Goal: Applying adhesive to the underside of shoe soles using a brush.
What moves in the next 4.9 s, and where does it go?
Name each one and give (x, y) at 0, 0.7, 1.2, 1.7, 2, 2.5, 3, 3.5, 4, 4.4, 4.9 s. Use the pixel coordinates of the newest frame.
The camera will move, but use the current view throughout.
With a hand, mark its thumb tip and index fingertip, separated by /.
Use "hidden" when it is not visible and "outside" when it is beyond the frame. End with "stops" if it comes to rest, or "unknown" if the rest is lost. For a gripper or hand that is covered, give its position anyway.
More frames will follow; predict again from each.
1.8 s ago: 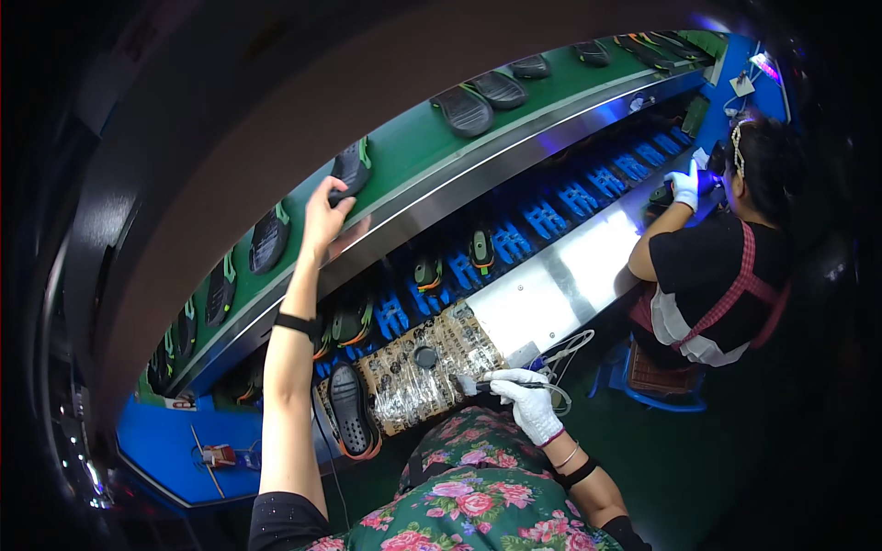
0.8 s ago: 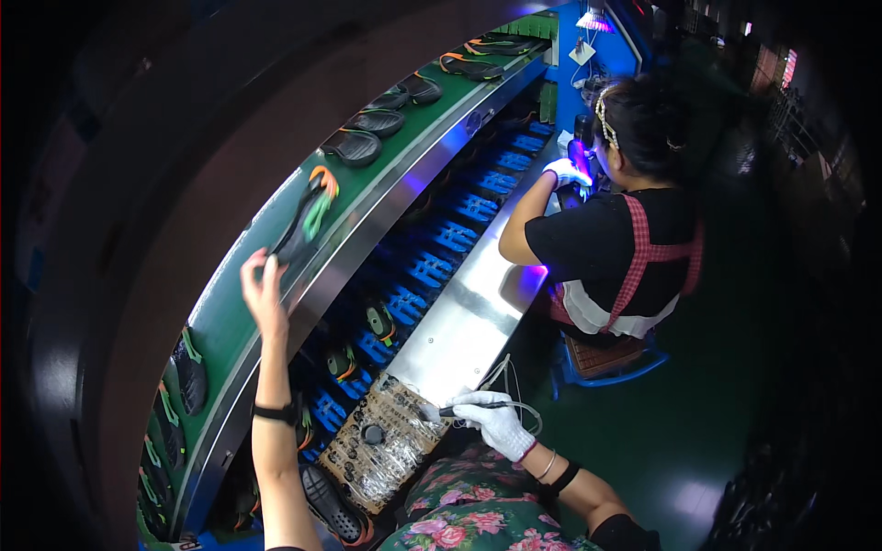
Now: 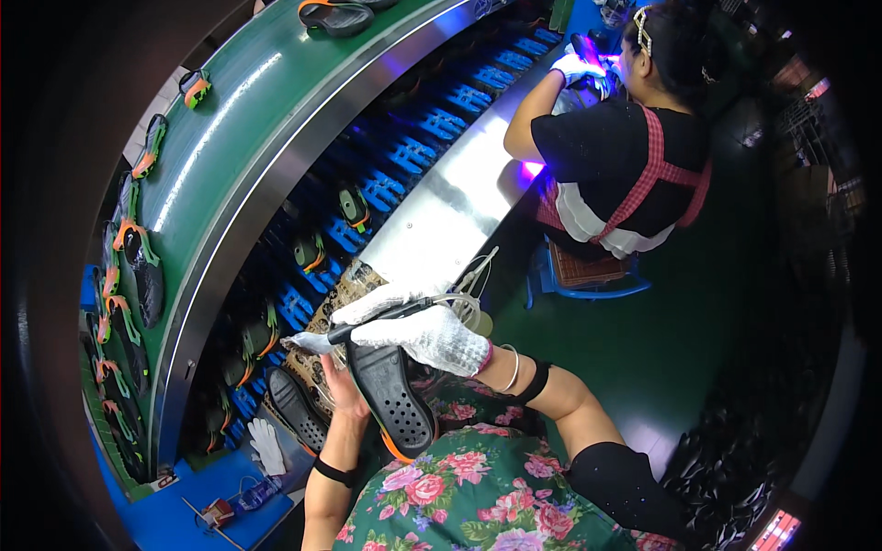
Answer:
adhesive brush with black handle: (347, 332) (360, 316) (324, 327) (322, 328) (326, 334) (344, 311) (356, 356) (371, 338) (372, 354) (378, 355) (387, 349)
black sole with orange and green trim: (390, 390) (368, 335) (353, 321) (355, 323) (357, 325) (362, 328) (340, 323) (328, 317) (317, 309) (316, 305) (312, 301)
left hand: (318, 352)/(374, 334) (303, 343)/(353, 298) (314, 352)/(366, 306) (327, 345)/(363, 308) unknown
right hand: (363, 341)/(344, 318) (382, 327)/(372, 314) (372, 361)/(337, 339) (372, 354)/(342, 333) (378, 366)/(335, 348) (382, 348)/(355, 339) (392, 376)/(365, 369) (402, 366)/(386, 358) (410, 375)/(386, 366) (412, 371)/(395, 360) (419, 368)/(405, 357)

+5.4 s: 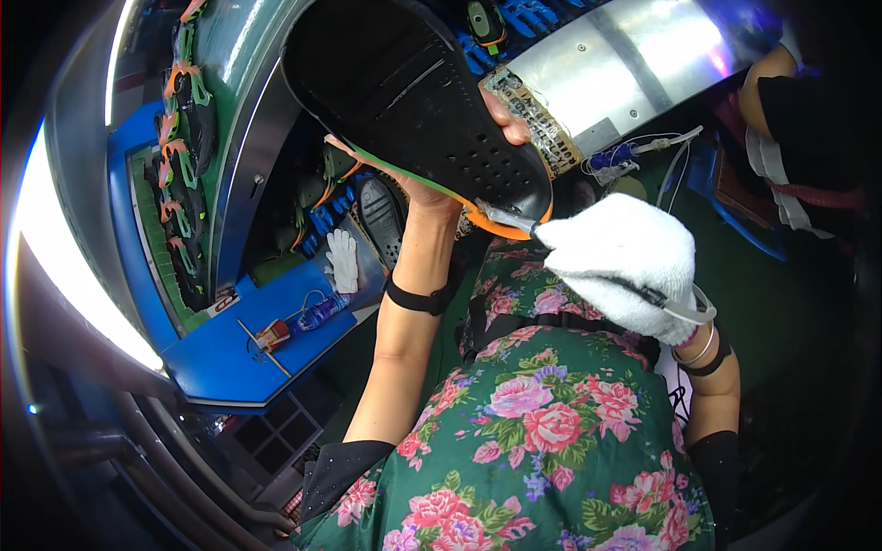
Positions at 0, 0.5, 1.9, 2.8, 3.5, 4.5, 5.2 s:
adhesive brush with black handle: (537, 231) (562, 217) (565, 175) (578, 145) (530, 150) (534, 194) (539, 223)
black sole with orange and green trim: (420, 110) (442, 106) (511, 160) (531, 149) (538, 144) (477, 108) (458, 96)
left hand: (355, 137)/(481, 108) (341, 140)/(484, 86) (471, 122)/(539, 135) (469, 151)/(562, 125) (489, 156)/(571, 135) (424, 128)/(542, 85) (399, 116)/(518, 57)
right hand: (568, 270)/(556, 247) (584, 248)/(584, 241) (586, 198)/(581, 170) (607, 209)/(604, 191) (578, 237)/(550, 200) (563, 249)/(549, 238) (577, 266)/(566, 256)

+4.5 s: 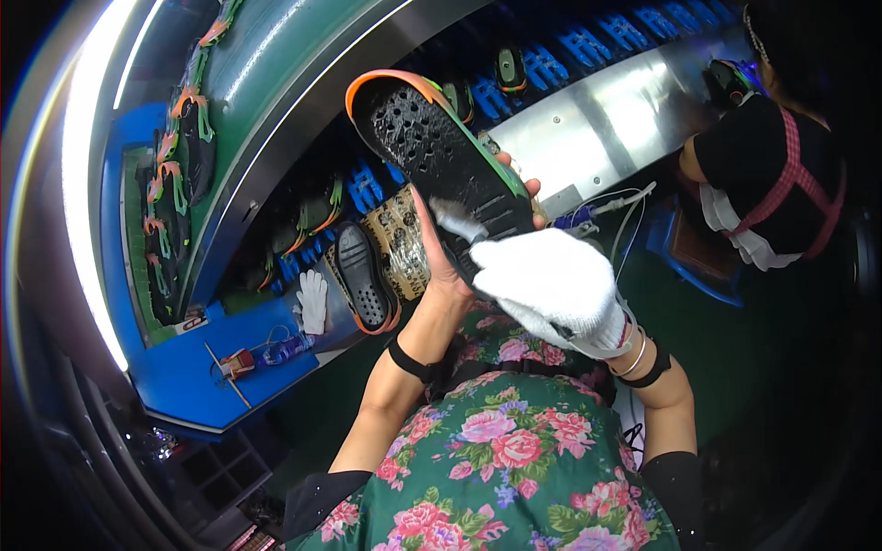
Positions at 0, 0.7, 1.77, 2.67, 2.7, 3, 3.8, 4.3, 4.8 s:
adhesive brush with black handle: (481, 241) (484, 264) (501, 264) (529, 189) (539, 166) (507, 221) (536, 223) (559, 215) (583, 208)
black sole with orange and green trim: (444, 172) (429, 161) (524, 161) (499, 180) (500, 181) (489, 181) (259, 59) stops
left hand: (400, 185)/(498, 155) (382, 173)/(481, 132) (450, 159)/(499, 157) (458, 167)/(515, 168) (464, 172)/(522, 174) (452, 177)/(506, 170) (245, 118)/(295, 79) outside (341, 1)/outside
right hand: (504, 286)/(491, 274) (515, 300)/(504, 289) (536, 312)/(512, 299) (556, 203)/(548, 189) (563, 182)/(554, 168) (538, 249)/(518, 238) (540, 230)/(537, 214) (565, 221)/(564, 206) (594, 214)/(594, 200)

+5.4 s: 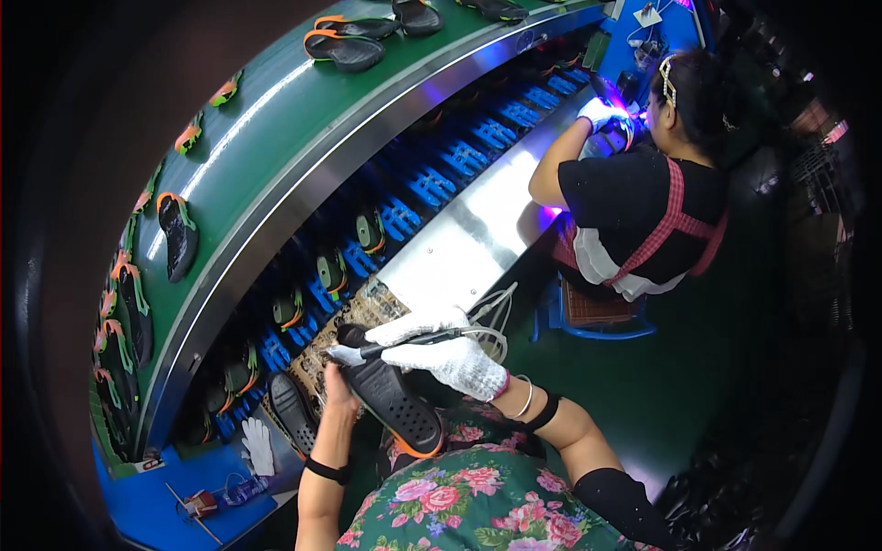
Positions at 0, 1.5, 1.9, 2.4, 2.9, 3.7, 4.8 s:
adhesive brush with black handle: (378, 351) (356, 350) (364, 357) (378, 340) (383, 376) (400, 369) (419, 386)
black sole with orange and green trim: (390, 393) (370, 337) (374, 336) (370, 336) (357, 332) (346, 323) (341, 319)
left hand: (326, 343)/(360, 336) (324, 350)/(368, 306) (336, 353)/(377, 320) (322, 342)/(373, 312) (309, 338)/(382, 313) (280, 344)/(361, 299) (269, 349)/(360, 307)
right hand: (392, 357)/(379, 337) (395, 375)/(375, 354) (403, 376)/(384, 361) (406, 380)/(381, 362) (415, 392)/(399, 380) (430, 397)/(411, 388) (444, 398)/(432, 387)

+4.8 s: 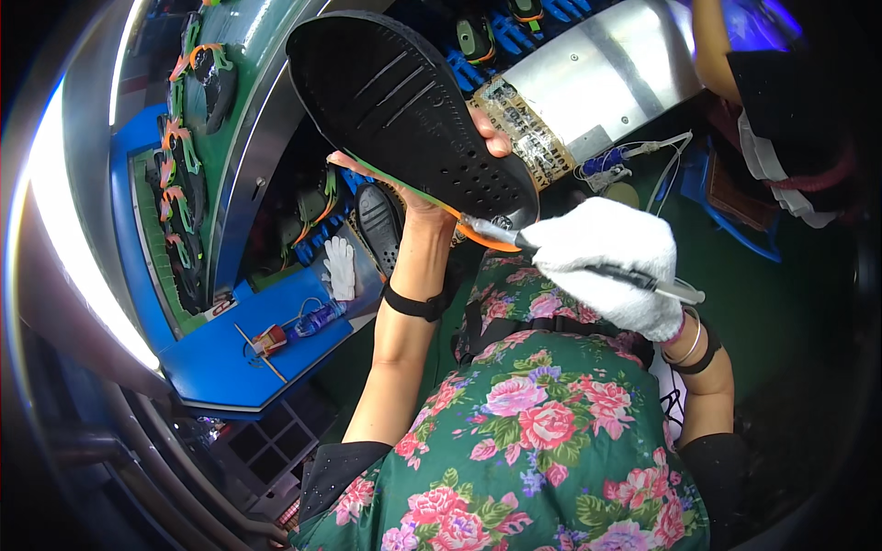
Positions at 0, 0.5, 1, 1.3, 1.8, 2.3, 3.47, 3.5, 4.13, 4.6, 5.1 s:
adhesive brush with black handle: (526, 241) (516, 239) (543, 243) (535, 234) (520, 273) (544, 155) (518, 115) (513, 125) (517, 131) (500, 179) (509, 178)
black sole with orange and green trim: (419, 127) (426, 113) (466, 114) (501, 124) (546, 153) (515, 163) (541, 149) (538, 151) (496, 123) (454, 101) (438, 96)
left hand: (320, 173)/(453, 111) (327, 160)/(471, 99) (345, 137)/(492, 76) (373, 104)/(536, 80) (481, 87)/(561, 121) (479, 142)/(520, 135) (488, 159)/(555, 143) (494, 158)/(557, 145) (463, 129)/(545, 108) (412, 119)/(504, 72) (396, 109)/(480, 61)
right hand: (557, 266)/(545, 249) (546, 281)/(530, 265) (567, 255)/(567, 249) (560, 273)/(544, 261) (556, 294)/(533, 292) (572, 192)/(560, 168) (565, 197)/(530, 167) (562, 201)/(525, 173) (553, 196)/(520, 175) (544, 215)/(530, 200) (538, 230)/(513, 214)

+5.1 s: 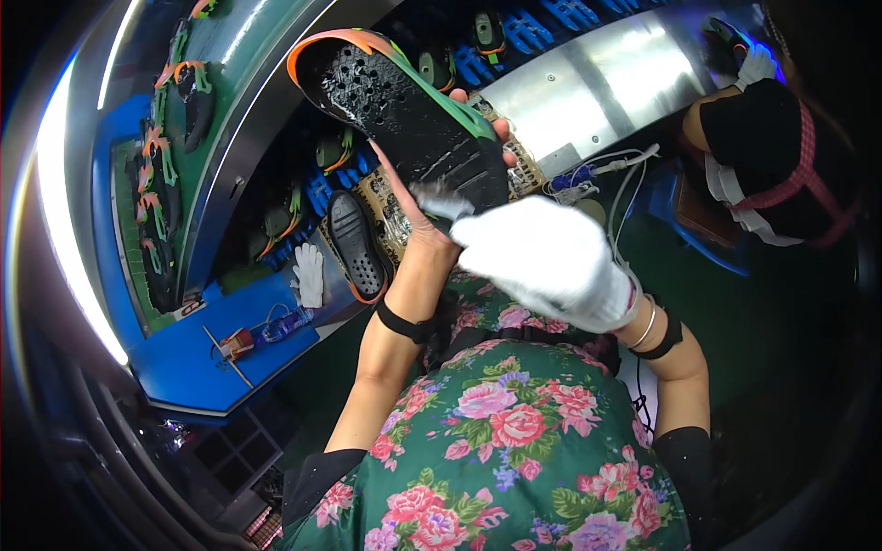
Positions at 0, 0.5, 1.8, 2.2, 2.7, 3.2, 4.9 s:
adhesive brush with black handle: (466, 216) (487, 252) (547, 95) (547, 241) (575, 211) (529, 213) (537, 194)
black sole with orange and green trim: (408, 127) (435, 126) (514, 173) (434, 152) (342, 169) (257, 38) (253, 53)
left hand: (367, 137)/(451, 94) (363, 124)/(476, 87) (465, 159)/(537, 164) (383, 159)/(461, 138) (283, 205)/(344, 148) (207, 104)/(277, 38) (244, 3)/outside
right hand: (491, 264)/(467, 251) (511, 266)/(505, 257) (562, 138)/(545, 119) (568, 255)/(564, 240) (591, 214)/(586, 198) (542, 215)/(537, 200) (544, 196)/(542, 183)

